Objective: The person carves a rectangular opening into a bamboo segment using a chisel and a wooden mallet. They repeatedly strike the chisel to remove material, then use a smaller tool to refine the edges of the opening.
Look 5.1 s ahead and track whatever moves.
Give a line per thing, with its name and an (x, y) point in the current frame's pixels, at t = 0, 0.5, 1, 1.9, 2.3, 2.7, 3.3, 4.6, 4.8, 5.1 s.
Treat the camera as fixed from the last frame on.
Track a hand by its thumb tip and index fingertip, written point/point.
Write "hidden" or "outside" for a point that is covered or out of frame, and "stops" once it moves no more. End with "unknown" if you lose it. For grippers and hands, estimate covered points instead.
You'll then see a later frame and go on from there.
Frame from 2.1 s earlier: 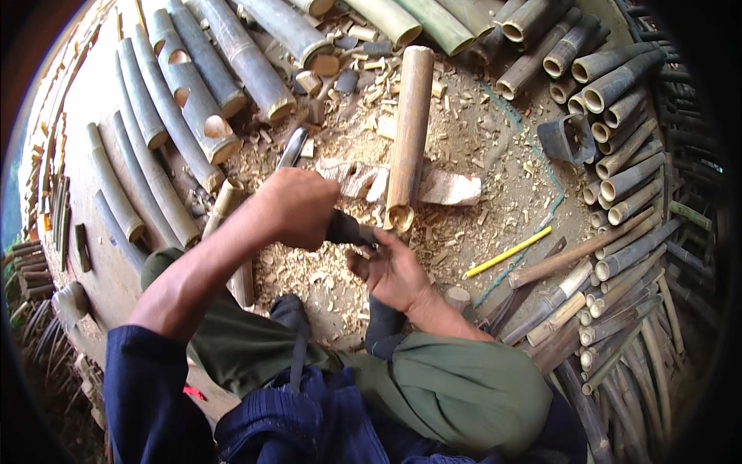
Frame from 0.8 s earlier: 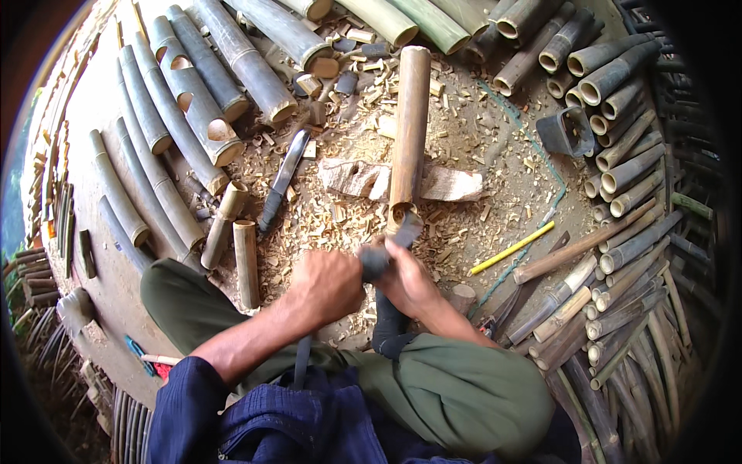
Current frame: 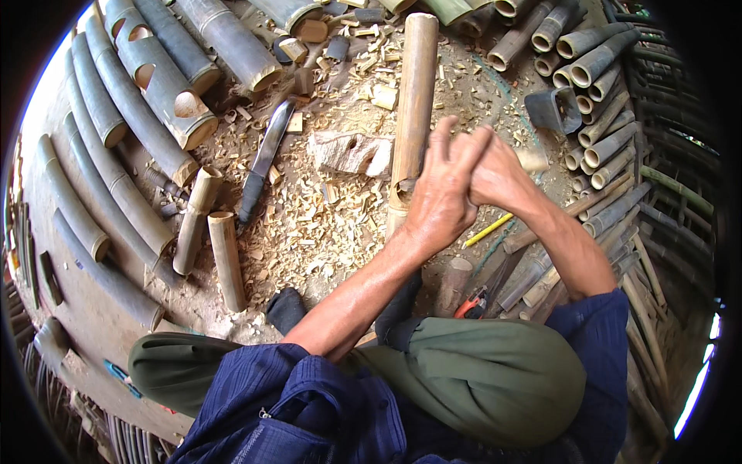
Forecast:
curved knife with black-wrapped wooden handle: (478, 172) (471, 204) (465, 206) (467, 265) (491, 187) (470, 177) (475, 184) (374, 245) (377, 243) (383, 259)
short tan bamboo tube: (227, 261) (227, 261) (227, 261) (227, 261) (231, 239) (322, 220) (448, 185) (291, 200) stops
left hand: (466, 184)/(480, 129) (484, 209)/(491, 144) (481, 227)/(484, 162) (348, 135)/(325, 106) (235, 249)/(212, 250) (329, 224)/(318, 178) (441, 207)/(449, 162) (338, 267)/(335, 247) (341, 262)/(342, 243) (351, 281)/(346, 265)
right hand: (449, 173)/(449, 163) (468, 208)/(460, 187) (461, 226)/(447, 204) (478, 217)/(456, 232) (472, 169)/(490, 162) (465, 167)/(481, 160) (473, 171)/(492, 163) (398, 216)/(374, 224) (401, 217)/(376, 224) (405, 222)/(384, 231)

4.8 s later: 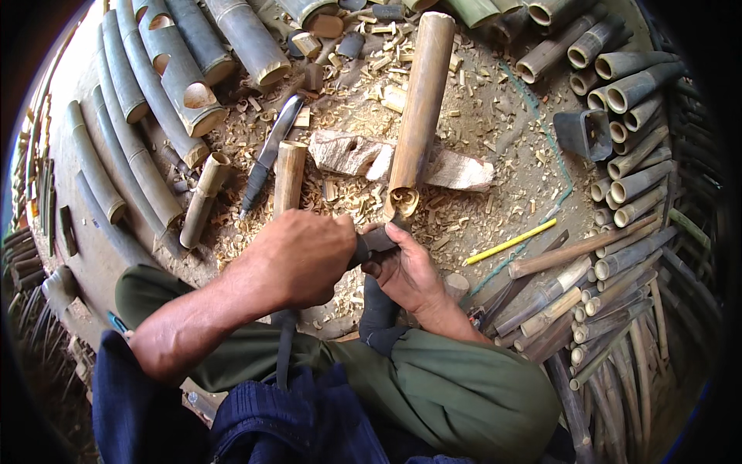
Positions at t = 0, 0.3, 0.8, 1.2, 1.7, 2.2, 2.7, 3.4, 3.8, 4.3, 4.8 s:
curved knife with black-wrapped wooden handle: (362, 248) (366, 266) (372, 273) (393, 282) (375, 226) (335, 232) (391, 278) (397, 276) (471, 222) (459, 182) (438, 266)
left hand: (320, 263)/(324, 245) (328, 283)/(325, 266) (351, 302)/(343, 272) (393, 315)/(376, 282) (342, 235)/(337, 235) (307, 257)/(300, 246) (390, 311)/(368, 285) (377, 317)/(377, 308) (477, 238)/(518, 203) (467, 209)/(453, 131) (426, 288)/(479, 252)
right hand: (394, 225)/(368, 228) (398, 231)/(374, 237) (404, 231)/(386, 239) (405, 236)/(397, 253) (409, 204)/(386, 203) (379, 215)/(357, 223) (399, 234)/(388, 248) (404, 253)/(389, 250) (473, 220)/(479, 206) (454, 188)/(454, 176) (426, 253)/(436, 230)

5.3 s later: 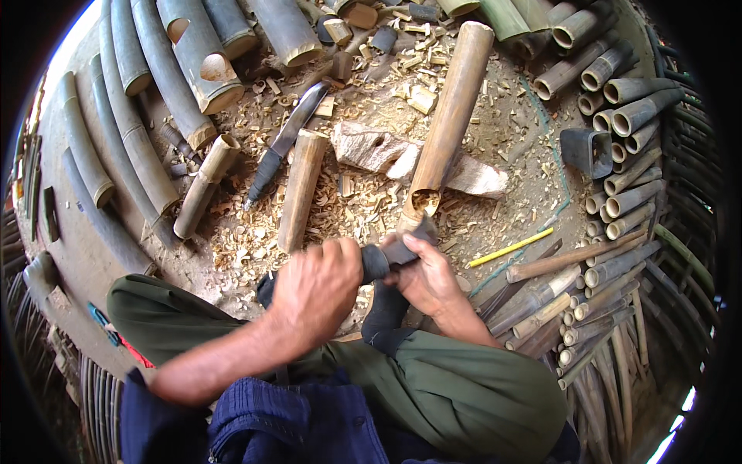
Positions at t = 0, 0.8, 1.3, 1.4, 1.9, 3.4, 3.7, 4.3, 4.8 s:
curved knife with black-wrapped wooden handle: (378, 260) (385, 270) (421, 257) (437, 298) (526, 275) (490, 226) (474, 231) (450, 280) (523, 223)
left hand: (339, 278)/(339, 259) (368, 296)/(350, 273) (372, 281)/(353, 266) (392, 322)/(381, 305) (495, 234)/(535, 199) (492, 245)/(512, 185) (499, 234)/(508, 167) (457, 292)/(504, 249) (345, 122)/(340, 95)
right hand: (414, 235)/(390, 239) (400, 228)/(386, 242) (417, 229)/(397, 229) (419, 255)/(406, 253) (481, 212)/(485, 200) (476, 231)/(477, 212) (479, 224)/(479, 203) (448, 241)/(446, 236) (525, 180)/(539, 175)

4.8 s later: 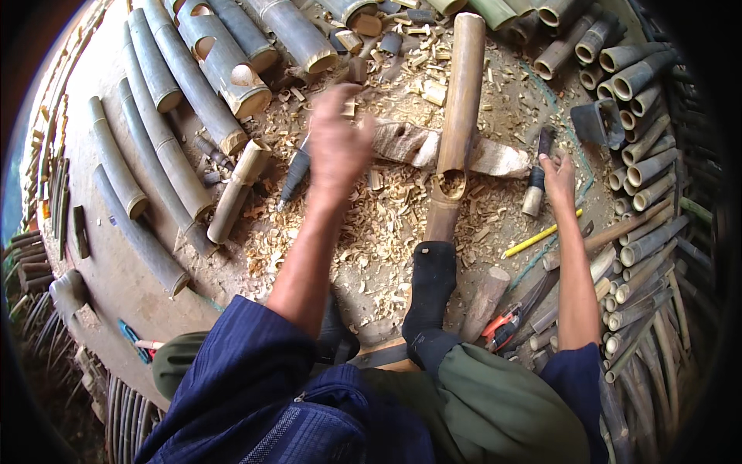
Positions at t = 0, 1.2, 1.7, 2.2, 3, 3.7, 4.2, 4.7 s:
curved knife with black-wrapped wooden handle: (538, 174) (543, 194) stops
dark metal chisel: (215, 153) (183, 177) (365, 178) (401, 167) (412, 178) (421, 189) (415, 197) (415, 198)
wooden club mallet: (483, 304) (502, 305) (567, 296) (519, 408) (454, 294) (568, 380) (539, 346) (555, 397)
left hand: (357, 117)/(349, 95) (160, 136)/(154, 143) (324, 135)/(336, 119) (369, 109)/(376, 118) (456, 147)/(432, 113) (455, 160)/(462, 165) (445, 170)/(458, 172) (436, 171)/(447, 174)
right hand: (537, 157)/(550, 150) (475, 318)/(484, 304) (552, 305)/(550, 256) (532, 302)/(584, 143) (501, 234)/(430, 155) (544, 247)/(571, 120) (536, 247)/(544, 126) (537, 268)/(614, 140)

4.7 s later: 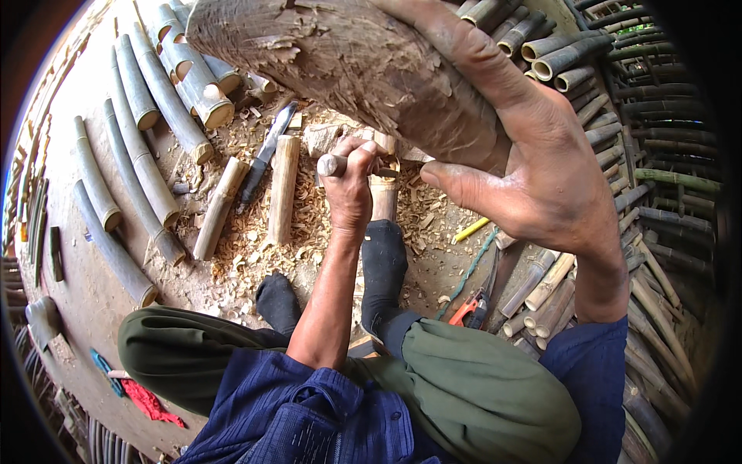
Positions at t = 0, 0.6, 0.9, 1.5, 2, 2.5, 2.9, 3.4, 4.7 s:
short tan bamboo tube: (283, 189) (283, 189) (283, 189) (283, 189) (283, 189) (283, 189) (283, 189) (283, 189) (378, 121)
dark metal chisel: (350, 167) (396, 179) (413, 184) (440, 192) (429, 184) (422, 166) (450, 148) (432, 143) (341, 254)
wooden club mallet: (365, 72) (363, 143) (394, 148) (541, 182) (506, 208) (504, 207) (574, 195) (515, 125) (486, 215)
left hand: (369, 148)/(380, 152) (364, 142)/(355, 124) (396, 139)/(386, 123) (470, 204)/(461, 197) (464, 198)/(454, 190) (448, 176)/(447, 171) (476, 168)/(456, 162) (455, 159)/(462, 147) (386, 143)/(384, 111)
right hand: (437, 157)/(386, 11) (448, 173)/(349, 105) (446, 190)/(381, 100) (521, 242)/(559, 169) (493, 260)/(535, 206) (478, 263)/(530, 202) (538, 234)/(571, 208) (497, 195)/(540, 115) (468, 262)/(505, 202)

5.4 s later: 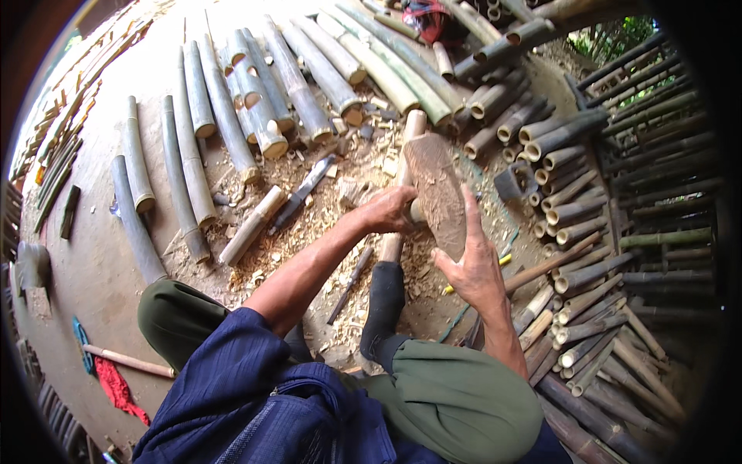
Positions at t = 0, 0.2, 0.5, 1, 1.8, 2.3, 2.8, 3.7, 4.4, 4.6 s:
short tan bamboo tube: (415, 211) (409, 208) (417, 211) (403, 216) (403, 216) (402, 206) (426, 133) (378, 210) stops
long tan bamboo segment with a carved hole: (399, 203) (399, 203) (399, 203) (399, 203) (399, 203) (389, 226) (425, 171) (361, 238) stops
dark metal chisel: (350, 284) (350, 284) (350, 284) (351, 256) (240, 218) (246, 220) stops
wooden club mallet: (439, 200) (471, 180) (446, 203) (437, 201) (479, 300) (488, 326) (490, 309) stops
left hand: (416, 232)/(427, 203) (417, 233)/(425, 203) (426, 239)/(433, 215) (351, 264)/(340, 251) (226, 210)/(221, 198) (417, 219)/(395, 189) (416, 140)/(419, 115) (353, 209)/(369, 167) (178, 204)/(168, 208) (164, 204)/(162, 209)
right hand: (442, 249)/(477, 185) (461, 248)/(515, 174) (440, 249)/(481, 193) (429, 248)/(471, 188) (427, 384)/(451, 375) (465, 330)/(495, 327) (437, 255)/(465, 230) (383, 264)/(417, 217) (420, 259)/(435, 227) (389, 245)/(406, 203)

